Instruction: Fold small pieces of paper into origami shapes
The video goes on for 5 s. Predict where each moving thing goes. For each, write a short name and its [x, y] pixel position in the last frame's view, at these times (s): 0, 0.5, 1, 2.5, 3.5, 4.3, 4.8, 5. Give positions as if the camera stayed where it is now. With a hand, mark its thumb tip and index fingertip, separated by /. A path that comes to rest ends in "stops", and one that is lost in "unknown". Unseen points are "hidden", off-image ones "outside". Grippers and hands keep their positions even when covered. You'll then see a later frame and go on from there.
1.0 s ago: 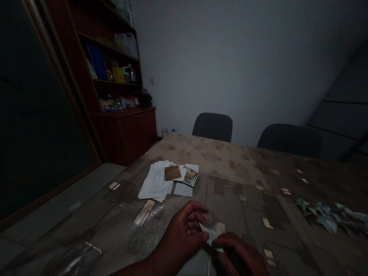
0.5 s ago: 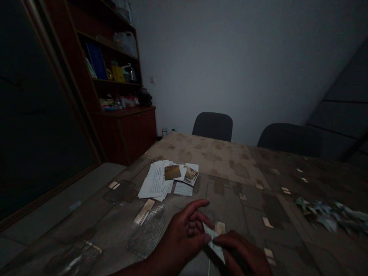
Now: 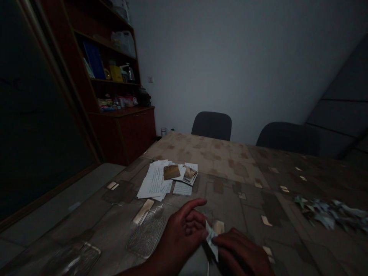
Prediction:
small folded pale origami paper: [212, 240] [210, 243] [210, 243] [219, 238] [217, 241] [216, 238] [212, 243] [212, 247]
left hand: [209, 234]/[205, 204] [208, 237]/[205, 207] [209, 236]/[204, 212] [214, 237]/[215, 235] [214, 244]/[212, 232] [217, 238]/[213, 236] [214, 236]/[207, 238] [214, 238]/[205, 240]
right hand: [221, 250]/[213, 246] [219, 253]/[212, 248] [221, 253]/[211, 249] [223, 234]/[223, 247] [222, 239]/[216, 242] [221, 237]/[218, 235] [220, 241]/[216, 240] [216, 244]/[218, 253]

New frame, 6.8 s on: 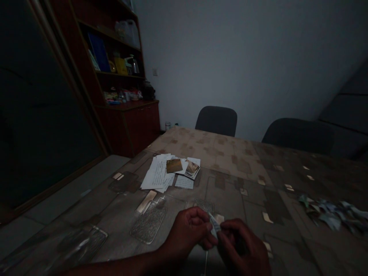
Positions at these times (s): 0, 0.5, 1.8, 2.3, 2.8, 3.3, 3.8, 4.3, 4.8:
small folded pale origami paper: [214, 226] [213, 226] [214, 228] [214, 239] [215, 232] [215, 242] [212, 233] [210, 230] [215, 226]
left hand: [216, 224]/[208, 223] [216, 222]/[209, 224] [216, 232]/[210, 228] [214, 235]/[209, 235] [216, 237]/[213, 235] [214, 240]/[212, 242] [208, 236]/[211, 238] [208, 232]/[209, 233] [210, 228]/[209, 235]
right hand: [221, 232]/[220, 232] [220, 232]/[217, 237] [218, 227]/[219, 238] [218, 231]/[218, 241] [219, 226]/[218, 235] [220, 230]/[218, 241] [218, 238]/[215, 231] [220, 233]/[218, 237] [219, 227]/[218, 224]

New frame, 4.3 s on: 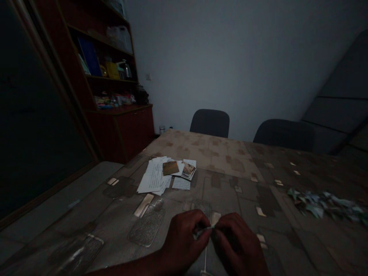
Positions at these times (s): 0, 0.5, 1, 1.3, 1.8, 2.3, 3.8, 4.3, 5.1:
small folded pale origami paper: [209, 229] [214, 224] [217, 227] [212, 236] [212, 238] [213, 236] [215, 242] [215, 242] [213, 245]
left hand: [207, 231]/[207, 233] [208, 227]/[207, 234] [215, 233]/[211, 235] [212, 226]/[213, 223] [213, 234]/[217, 224] [211, 227]/[209, 225] [208, 229]/[209, 227] [210, 225]/[207, 224] [208, 233]/[207, 232]
right hand: [218, 230]/[217, 235] [217, 225]/[216, 222] [218, 227]/[215, 233] [215, 227]/[212, 236] [216, 228]/[215, 236] [213, 232]/[212, 235] [214, 235]/[213, 238] [212, 236]/[211, 238] [211, 238]/[211, 242]

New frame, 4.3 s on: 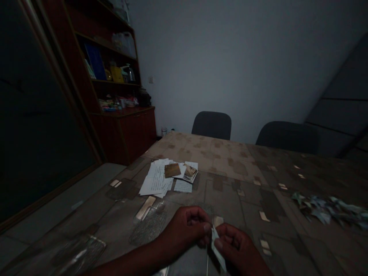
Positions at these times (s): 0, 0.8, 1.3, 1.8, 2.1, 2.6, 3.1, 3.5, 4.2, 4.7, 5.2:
small folded pale origami paper: [217, 247] [215, 250] [214, 251] [211, 252] [211, 251] [211, 251] [211, 250] [210, 252] [210, 252] [214, 242] [212, 241]
left hand: [212, 229]/[209, 228] [210, 238]/[209, 236] [210, 247]/[210, 240] [205, 248]/[205, 248] [207, 255]/[207, 245] [204, 249]/[209, 241] [203, 246]/[210, 245] [203, 248]/[207, 248] [204, 250]/[206, 249] [208, 225]/[206, 229] [213, 237]/[204, 235]
right hand: [214, 241]/[213, 243] [213, 242]/[213, 247] [208, 247]/[215, 247] [208, 252]/[211, 251] [208, 250]/[213, 250] [208, 249]/[213, 246] [207, 251]/[213, 249] [209, 252]/[211, 249] [212, 253]/[210, 249] [213, 239]/[215, 236] [221, 232]/[217, 233]

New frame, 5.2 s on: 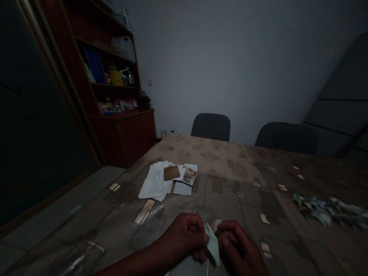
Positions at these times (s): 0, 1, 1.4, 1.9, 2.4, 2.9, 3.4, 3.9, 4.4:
small folded pale origami paper: [212, 245] [208, 246] [209, 246] [209, 247] [212, 249] [215, 247] [214, 243] [213, 242] [213, 237]
left hand: [213, 240]/[204, 239] [211, 232]/[204, 238] [210, 233]/[206, 239] [210, 236]/[205, 241] [215, 240]/[208, 245] [218, 253]/[208, 243] [215, 243]/[207, 241] [217, 240]/[207, 242] [210, 236]/[212, 226]
right hand: [221, 235]/[217, 237] [218, 254]/[209, 246] [218, 254]/[210, 245] [218, 251]/[210, 250] [218, 250]/[217, 255] [219, 245]/[222, 254] [215, 242]/[218, 251] [214, 240]/[220, 250] [220, 241]/[221, 252]

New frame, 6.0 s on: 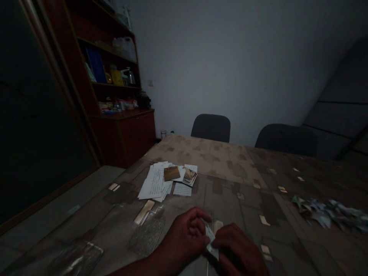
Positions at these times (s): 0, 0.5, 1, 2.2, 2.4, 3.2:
left hand: [208, 244]/[210, 225] [211, 255]/[216, 232] [208, 253]/[215, 220] [207, 248]/[212, 228] [209, 251]/[212, 231] [208, 250]/[211, 234]
right hand: [219, 250]/[212, 251] [218, 247]/[219, 255] [214, 246]/[219, 254] [219, 251]/[222, 259] [218, 252]/[218, 258] [220, 251]/[220, 256]

